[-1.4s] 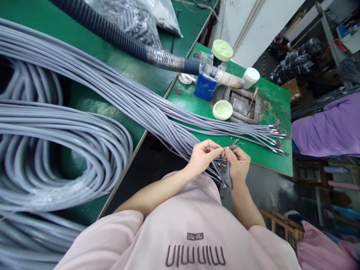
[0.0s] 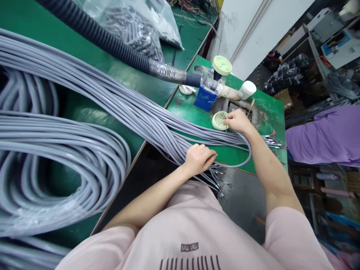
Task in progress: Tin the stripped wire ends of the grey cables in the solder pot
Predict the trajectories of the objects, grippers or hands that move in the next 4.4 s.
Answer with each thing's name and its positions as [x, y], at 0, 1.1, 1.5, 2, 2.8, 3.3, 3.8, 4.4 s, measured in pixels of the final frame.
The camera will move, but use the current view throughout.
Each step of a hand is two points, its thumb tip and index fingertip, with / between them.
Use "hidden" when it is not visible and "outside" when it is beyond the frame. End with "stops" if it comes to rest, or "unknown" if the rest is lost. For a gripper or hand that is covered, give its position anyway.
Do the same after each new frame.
grey cable with stripped wire ends: [249, 154] [254, 144] [260, 166] [231, 149] hidden hidden hidden hidden
grey cable with stripped wire ends: hidden hidden hidden hidden [242, 170] [251, 177] [214, 211] [216, 206]
left hand: [216, 156]/[215, 155] [214, 157]/[214, 156] [214, 153]/[214, 151] [218, 153]/[215, 149] [229, 175]/[215, 173] [226, 179]/[216, 176] [233, 171]/[232, 170] [228, 168]/[221, 165]
right hand: [224, 122]/[228, 126] [241, 114]/[244, 118] [285, 150]/[285, 143] [230, 193]/[224, 189] [260, 160]/[258, 170] [298, 175]/[289, 169] [224, 190]/[216, 186] [224, 182]/[218, 187]

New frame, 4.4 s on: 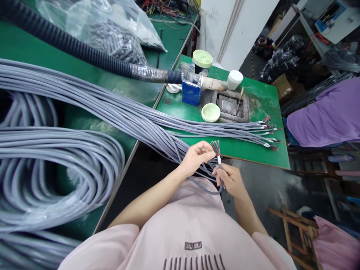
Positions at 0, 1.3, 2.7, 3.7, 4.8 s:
grey cable with stripped wire ends: [209, 192] [207, 195] [207, 194] [233, 162] [238, 145]
left hand: [216, 154]/[212, 153] [213, 150]/[211, 151] [214, 148]/[211, 150] [209, 140]/[209, 136] [204, 139]/[206, 139]
right hand: [217, 169]/[213, 176] [213, 169]/[209, 176] [215, 166]/[209, 165] [227, 124]/[230, 132] [231, 101]/[234, 105]

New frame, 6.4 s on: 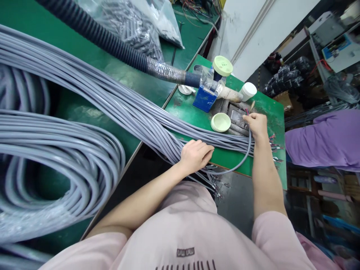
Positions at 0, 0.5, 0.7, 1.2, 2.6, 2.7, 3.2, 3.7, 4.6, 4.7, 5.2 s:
grey cable with stripped wire ends: [243, 161] [228, 187] [226, 192] [224, 197] [220, 203] [219, 205] [215, 218] [276, 184] [251, 166] [250, 166] [266, 160]
left hand: [211, 151]/[213, 150] [223, 157]/[222, 150] [218, 154]/[217, 151] [224, 168]/[226, 163] [226, 180]/[226, 180] [226, 177]/[227, 177] [218, 163]/[223, 164] [205, 156]/[208, 153] [204, 148]/[205, 147] stops
right hand: [243, 117]/[245, 122] [222, 149]/[227, 158] [220, 155]/[219, 155] [227, 166]/[228, 154] [233, 166]/[231, 171] [236, 167]/[233, 171] [221, 180]/[216, 176] [293, 137]/[284, 127] [233, 118]/[229, 117] [232, 118]/[228, 118] [257, 111]/[251, 110]

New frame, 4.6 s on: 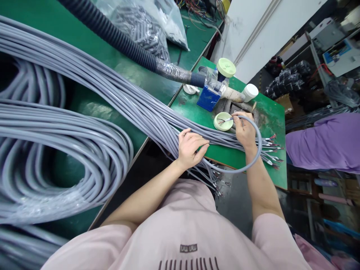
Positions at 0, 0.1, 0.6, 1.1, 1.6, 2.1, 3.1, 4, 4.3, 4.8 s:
grey cable with stripped wire ends: [252, 164] [252, 163] [267, 158] [260, 141] [257, 138] [261, 197] [227, 210] [227, 203] stops
left hand: [207, 145]/[209, 144] [207, 145]/[208, 144] [205, 146]/[208, 143] [204, 147]/[205, 139] [204, 147]/[206, 139] [214, 152]/[217, 148] [236, 177]/[231, 178] [233, 173]/[224, 178] stops
right hand: [235, 117]/[231, 116] [235, 117]/[231, 117] [259, 111]/[253, 110] [258, 109]/[254, 108] [254, 109]/[251, 110] [256, 160]/[253, 149] [231, 183]/[223, 188] [225, 181]/[220, 187] stops

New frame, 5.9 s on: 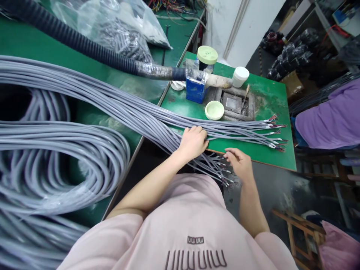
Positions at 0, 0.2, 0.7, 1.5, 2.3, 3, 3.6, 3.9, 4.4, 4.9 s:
grey cable with stripped wire ends: hidden hidden [227, 140] [243, 165] [230, 173] [226, 172] [226, 172] [232, 182] [232, 184] [235, 175]
left hand: [208, 140]/[205, 138] [215, 139]/[210, 139] [224, 135]/[216, 144] [236, 153]/[237, 151] [224, 144]/[221, 148] [220, 146]/[218, 145] [222, 146]/[219, 145] [225, 162]/[225, 159] [225, 150]/[219, 154] [201, 130]/[202, 134]
right hand: [227, 155]/[224, 152] [224, 151]/[219, 148] [235, 139]/[231, 139] [245, 173]/[237, 175] [228, 171]/[223, 176] [222, 168]/[222, 177] [221, 170]/[223, 179] [229, 163]/[217, 159] [227, 153]/[222, 151] [225, 136]/[229, 148]

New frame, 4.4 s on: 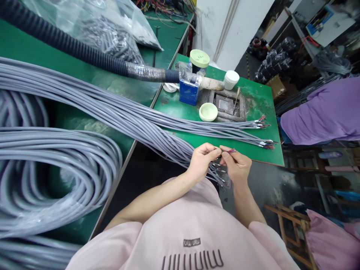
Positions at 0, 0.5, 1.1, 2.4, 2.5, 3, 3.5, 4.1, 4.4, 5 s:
grey cable with stripped wire ends: [229, 182] [232, 173] [238, 150] [247, 141] [247, 141] [247, 141] [248, 149] [234, 176] [234, 173] [224, 173]
left hand: [221, 150]/[215, 154] [197, 132]/[198, 136] [202, 139]/[202, 139] [203, 141]/[202, 141] [203, 141]/[202, 141] [203, 142]/[202, 141] [203, 141]/[202, 141] [220, 141]/[219, 138] [214, 139]/[214, 138] [222, 152]/[227, 156]
right hand: [223, 153]/[218, 151] [220, 137]/[225, 148] [210, 111]/[217, 116] [230, 104]/[234, 109] [230, 104]/[234, 109] [230, 105]/[233, 109] [233, 106]/[239, 116] [220, 135]/[227, 151] [225, 146]/[220, 137] [227, 147]/[224, 140]

